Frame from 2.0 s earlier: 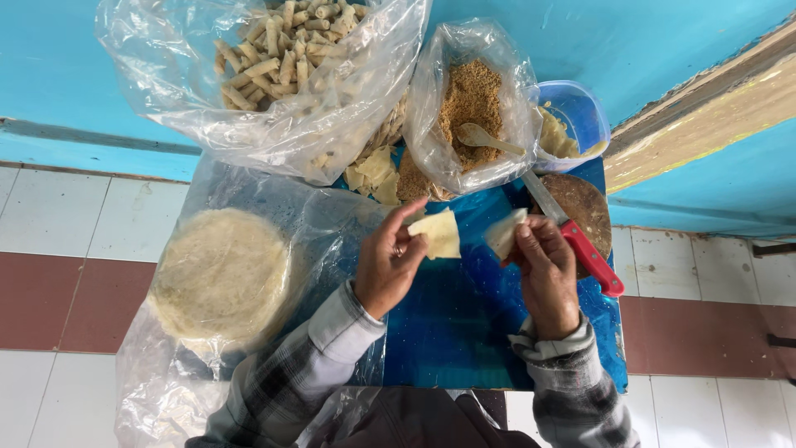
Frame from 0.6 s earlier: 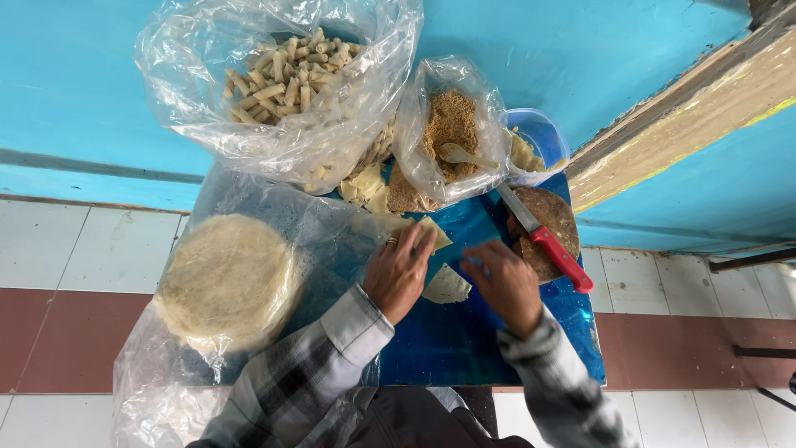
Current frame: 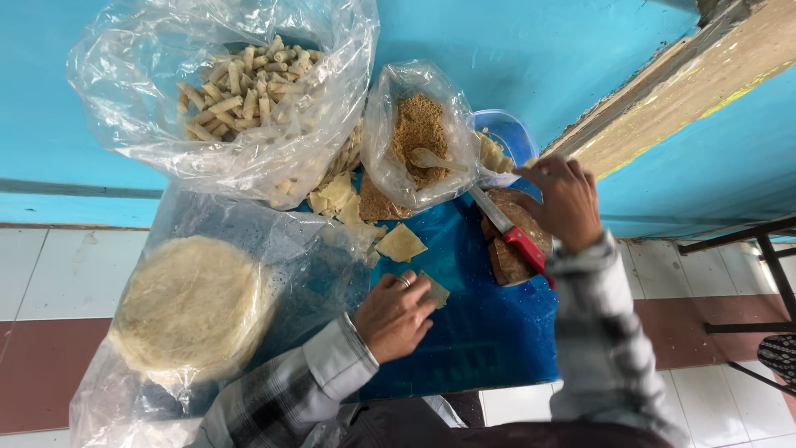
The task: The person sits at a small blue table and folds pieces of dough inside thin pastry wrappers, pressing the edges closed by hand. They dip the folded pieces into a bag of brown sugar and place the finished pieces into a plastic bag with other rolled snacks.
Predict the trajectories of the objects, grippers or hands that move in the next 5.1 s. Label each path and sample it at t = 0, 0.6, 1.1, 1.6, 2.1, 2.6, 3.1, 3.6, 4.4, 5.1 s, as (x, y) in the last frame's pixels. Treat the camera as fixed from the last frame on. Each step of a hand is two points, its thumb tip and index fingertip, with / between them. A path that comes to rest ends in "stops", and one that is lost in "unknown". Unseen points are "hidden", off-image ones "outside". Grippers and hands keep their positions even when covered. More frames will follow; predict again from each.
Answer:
thin pale pastry wrapper: (434, 292) (433, 298) (426, 301) (426, 303) stops
small translucent plastic spoon: (434, 161) (434, 161) (434, 161) (434, 161) (434, 161) (434, 161) (434, 161) (431, 159) (443, 163) (462, 208)
left hand: (430, 325)/(429, 307) (427, 334)/(426, 319) (405, 307)/(401, 307) (406, 312)/(404, 305) (405, 312)/(401, 309) (405, 308)/(401, 309) (404, 310)/(398, 313) (410, 304)/(406, 303) (408, 298)/(403, 301) (403, 273)/(402, 268)
right hand: (509, 200)/(513, 173) (474, 178)/(474, 162) (460, 271)/(439, 258) (463, 292)/(432, 273) (461, 287)/(435, 277) (484, 163)/(478, 134) (478, 230)/(480, 205) (430, 164)/(434, 156) (442, 143)/(445, 144) (479, 208)/(478, 199)

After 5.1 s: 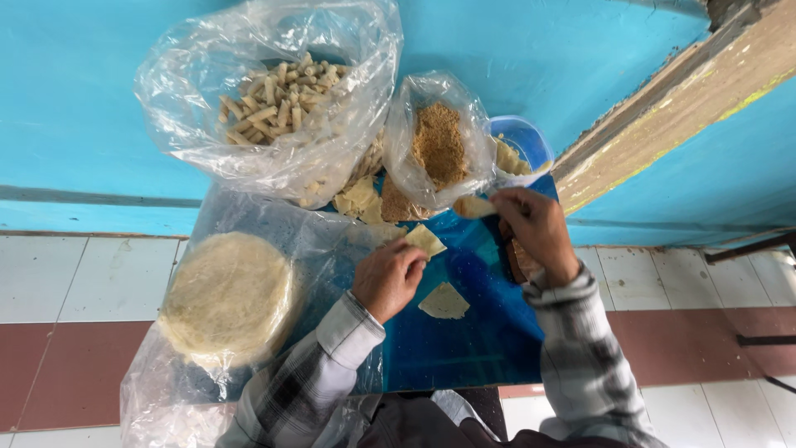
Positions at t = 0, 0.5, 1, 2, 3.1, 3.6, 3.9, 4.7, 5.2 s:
thin pale pastry wrapper: (443, 302) (443, 302) (450, 303) (445, 300) (450, 289) (446, 292) (445, 287) stops
small translucent plastic spoon: (480, 208) (465, 298) (460, 301) (450, 171) stops
left hand: (425, 265)/(423, 261) (434, 292)/(446, 272) (442, 304)/(451, 276) (423, 303)/(419, 293) (444, 301)/(446, 295) (440, 292)/(436, 291) (439, 288)/(435, 287) (439, 288)/(436, 277) (442, 286)/(438, 278)
right hand: (497, 204)/(495, 196) (485, 300)/(484, 290) (499, 315)/(482, 292) (461, 304)/(470, 298) (455, 310)/(457, 294) (451, 293)/(453, 287) (450, 302)/(451, 292) (448, 289)/(448, 281) (453, 285)/(452, 278)

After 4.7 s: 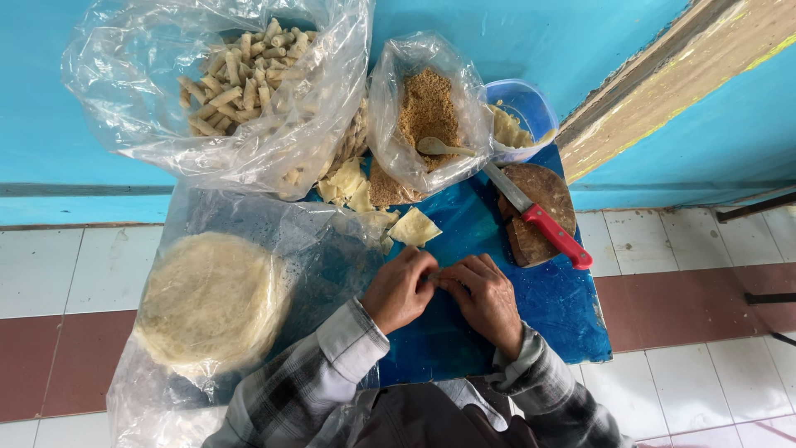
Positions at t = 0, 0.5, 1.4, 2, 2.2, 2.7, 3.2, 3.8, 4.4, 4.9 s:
thin pale pastry wrapper: hidden hidden hidden hidden hidden hidden (442, 214) (440, 279) (459, 289) (448, 303)
left hand: (432, 280)/(429, 270) (436, 279)/(431, 270) (428, 265)/(423, 267) (418, 251)/(423, 262) (384, 227)/(396, 232) (380, 225)/(395, 229) (414, 266)/(412, 251) (445, 282)/(443, 273) (449, 289)/(447, 276) (448, 301)/(456, 293)
right hand: (441, 283)/(441, 274) (446, 279)/(446, 271) (439, 282)/(442, 267) (286, 58)/(268, 34) (350, 143)/(344, 127) (412, 235)/(413, 227) (453, 207)/(447, 201) (450, 296)/(465, 280) (483, 283)/(476, 280) (470, 297)/(464, 284)

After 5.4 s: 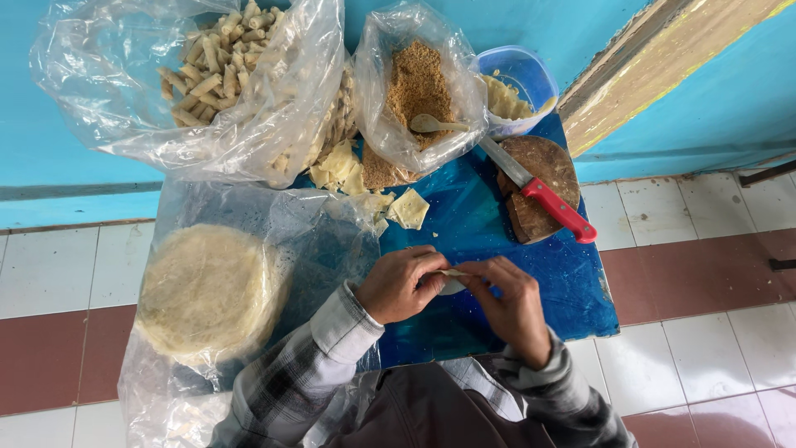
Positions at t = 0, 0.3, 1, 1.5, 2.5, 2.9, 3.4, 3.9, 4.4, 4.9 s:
thin pale pastry wrapper: (450, 280) (451, 261) (451, 278) (446, 275) stops
small translucent plastic spoon: (435, 124) (435, 124) (435, 124) (435, 124) (435, 124) (435, 124) (435, 124) (428, 121) (450, 111) (464, 242)
left hand: (447, 278)/(446, 272) (435, 270)/(441, 268) (435, 294)/(427, 295) (425, 290)/(427, 288) (418, 287)/(414, 290) (419, 288)/(416, 290) (419, 289)/(414, 292) (418, 285)/(415, 280) (418, 280)/(413, 277) (416, 272)/(408, 267)
right hand: (462, 278)/(462, 264) (479, 271)/(467, 261) (532, 193)/(524, 166) (493, 131)/(486, 114) (486, 262)/(446, 246) (480, 278)/(446, 269) (478, 164)/(471, 151) (433, 103)/(427, 108) (472, 102)/(470, 101) (483, 236)/(479, 230)

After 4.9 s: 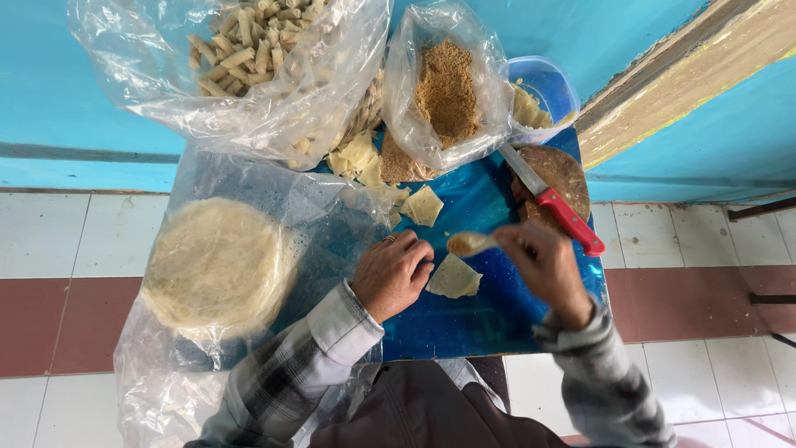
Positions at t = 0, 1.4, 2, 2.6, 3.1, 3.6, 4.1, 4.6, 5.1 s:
small translucent plastic spoon: (478, 243) (473, 106) (462, 122) stops
left hand: (431, 268)/(424, 261) (435, 286)/(423, 276) (436, 281)/(425, 277) (437, 282)/(428, 281) (437, 281)/(427, 279) (435, 281)/(427, 280) (441, 282)/(437, 272) (450, 285)/(450, 274) (454, 295)/(460, 279)
right hand: (503, 238)/(499, 232) (483, 104)/(488, 81) (476, 263)/(490, 254) (468, 284)/(485, 272) (469, 274)/(481, 267) (471, 283)/(484, 268) (473, 287)/(482, 277) (473, 288)/(481, 278) (473, 303)/(476, 277)

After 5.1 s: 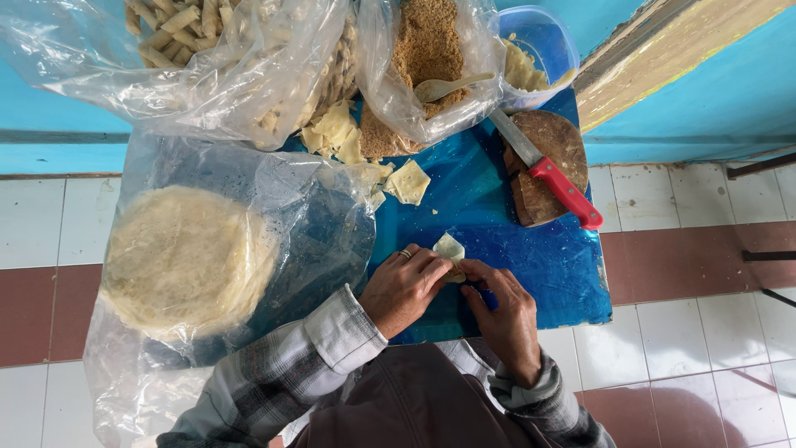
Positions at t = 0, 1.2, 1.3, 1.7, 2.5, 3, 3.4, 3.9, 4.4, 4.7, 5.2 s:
thin pale pastry wrapper: (450, 258) (451, 252) (451, 253) (447, 249) (446, 253) (448, 251) (446, 249) (444, 253) (444, 245) (448, 234) (425, 247)
left hand: (442, 280)/(447, 264) (443, 266)/(442, 258) (442, 259)/(438, 252) (439, 261)/(438, 258) (445, 273)/(436, 264) (440, 266)/(438, 262) (445, 268)/(443, 261) (446, 267)/(438, 252) (443, 254)/(440, 235) (438, 243)/(437, 226) (424, 244)/(421, 242)
right hand: (462, 289)/(464, 262) (457, 273)/(457, 262) (453, 279)/(454, 265) (450, 266)/(456, 258) (454, 265)/(454, 258) (456, 268)/(454, 262) (453, 259)/(456, 253) (455, 263)/(457, 253) (458, 259)/(453, 241) (447, 255)/(451, 215) (428, 253)/(433, 242)

